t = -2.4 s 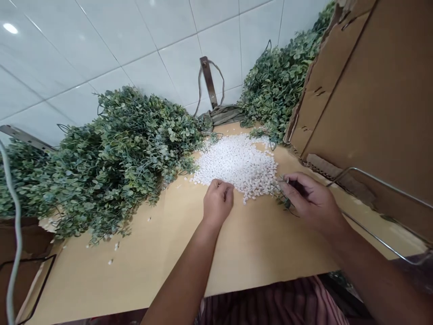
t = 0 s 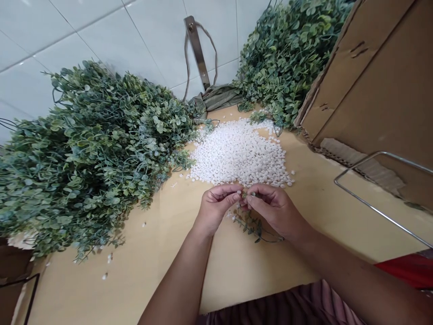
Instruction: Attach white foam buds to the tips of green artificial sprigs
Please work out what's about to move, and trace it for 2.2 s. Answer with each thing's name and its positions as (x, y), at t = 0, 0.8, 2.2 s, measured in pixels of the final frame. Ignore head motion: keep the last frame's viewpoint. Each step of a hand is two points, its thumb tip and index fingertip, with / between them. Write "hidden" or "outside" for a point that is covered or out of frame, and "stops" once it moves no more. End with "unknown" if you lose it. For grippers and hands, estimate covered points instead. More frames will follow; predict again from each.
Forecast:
left hand: (243, 196)/(240, 190) (248, 200)/(244, 194) (250, 204)/(245, 200)

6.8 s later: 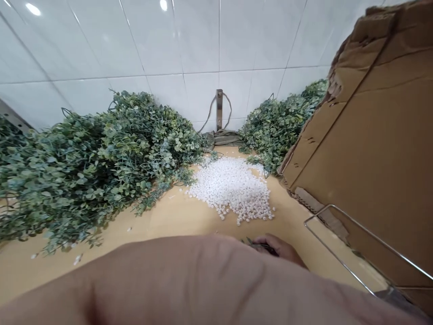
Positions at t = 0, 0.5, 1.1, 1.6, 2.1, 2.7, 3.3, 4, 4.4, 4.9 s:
green artificial sprig: (253, 245) (259, 235) (244, 239) (246, 229) (237, 242) (245, 242) (246, 248) stops
right hand: (257, 249)/(251, 246) (269, 245)/(262, 232) (248, 238)/(242, 234) (253, 220)/(251, 219) (241, 243)/(237, 232) (262, 220)/(258, 218) (249, 230)/(245, 229) (247, 238)/(244, 241) (243, 238)/(242, 244) (243, 239)/(240, 245)

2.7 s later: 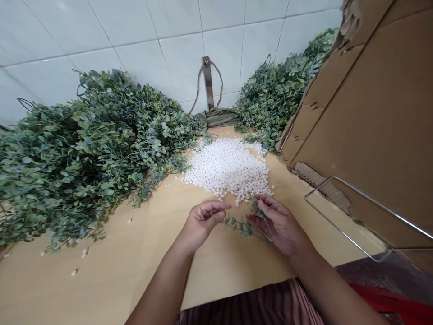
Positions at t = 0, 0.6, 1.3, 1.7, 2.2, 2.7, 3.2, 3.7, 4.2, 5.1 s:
white foam bud: hidden hidden hidden (222, 200) (226, 204) (231, 210) (234, 211) (234, 213) (234, 211) (238, 216)
left hand: (231, 213)/(231, 209) (245, 219)/(242, 216) (212, 201)/(214, 199) (220, 201)/(225, 198) (216, 202)/(220, 203) (238, 213)/(234, 209) (240, 214)/(235, 211) (240, 217)/(237, 212) (240, 214)/(238, 207) (243, 217)/(240, 213)
right hand: (258, 201)/(255, 198) (245, 212)/(242, 210) (244, 219)/(241, 222) (240, 219)/(240, 225) (240, 221)/(238, 226) (240, 219)/(236, 224) (245, 218)/(244, 223) (243, 218)/(242, 222) (245, 218)/(245, 224) (245, 221)/(244, 225)

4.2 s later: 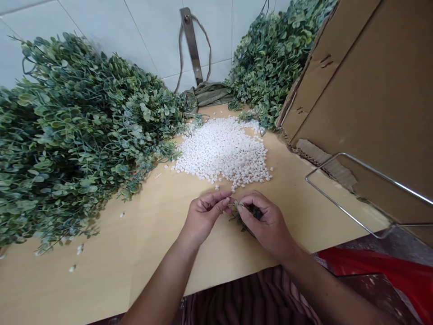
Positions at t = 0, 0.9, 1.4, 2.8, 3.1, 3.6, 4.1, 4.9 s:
green artificial sprig: (242, 215) (243, 216) (241, 218) (243, 221) (244, 221) (256, 225) (261, 238) (251, 220)
left hand: (234, 203)/(232, 194) (238, 205)/(235, 201) (238, 206)/(235, 202) (239, 209)/(238, 208) (239, 208)/(238, 206) (235, 211)/(241, 203) (248, 224)/(249, 222) (238, 209)/(237, 215)
right hand: (241, 206)/(240, 212) (241, 208)/(240, 213) (240, 208)/(235, 211) (239, 210)/(236, 216) (239, 208)/(236, 214) (267, 202)/(258, 220) (253, 201)/(253, 216) (246, 221)/(242, 220)

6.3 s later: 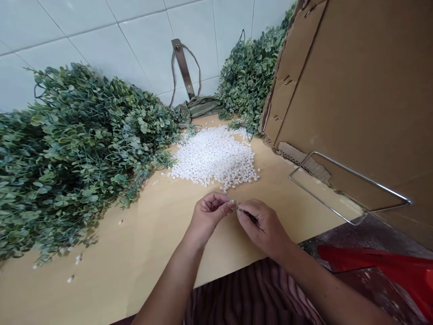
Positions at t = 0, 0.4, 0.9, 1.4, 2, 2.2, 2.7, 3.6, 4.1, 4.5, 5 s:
left hand: (237, 204)/(230, 204) (234, 205)/(232, 201) (234, 204)/(232, 200) (233, 201)/(232, 198) (234, 201)/(233, 198) (233, 201)/(232, 198) (234, 202)/(232, 199) (238, 205)/(235, 203) (239, 206)/(235, 204) (239, 206)/(235, 204) (224, 196)/(221, 191)

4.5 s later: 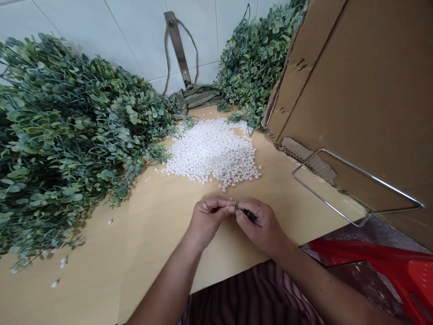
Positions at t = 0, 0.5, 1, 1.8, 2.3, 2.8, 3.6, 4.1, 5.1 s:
green artificial sprig: (246, 212) (244, 208) (245, 219) (235, 218) (231, 215) (235, 217) (241, 216) (242, 217) (244, 220)
left hand: (241, 208)/(235, 205) (223, 196)/(220, 190) (230, 206)/(233, 203) (230, 202)/(224, 197) (228, 202)/(225, 196) (217, 190)/(219, 185) (230, 193)/(227, 189) (234, 197)/(233, 191) (235, 200)/(233, 192)
right hand: (239, 211)/(242, 223) (243, 206)/(240, 215) (243, 209)/(241, 218) (232, 218)/(228, 212) (230, 211)/(226, 213) (232, 209)/(229, 213) (235, 202)/(237, 215) (238, 204)/(242, 216) (240, 205)/(244, 217)

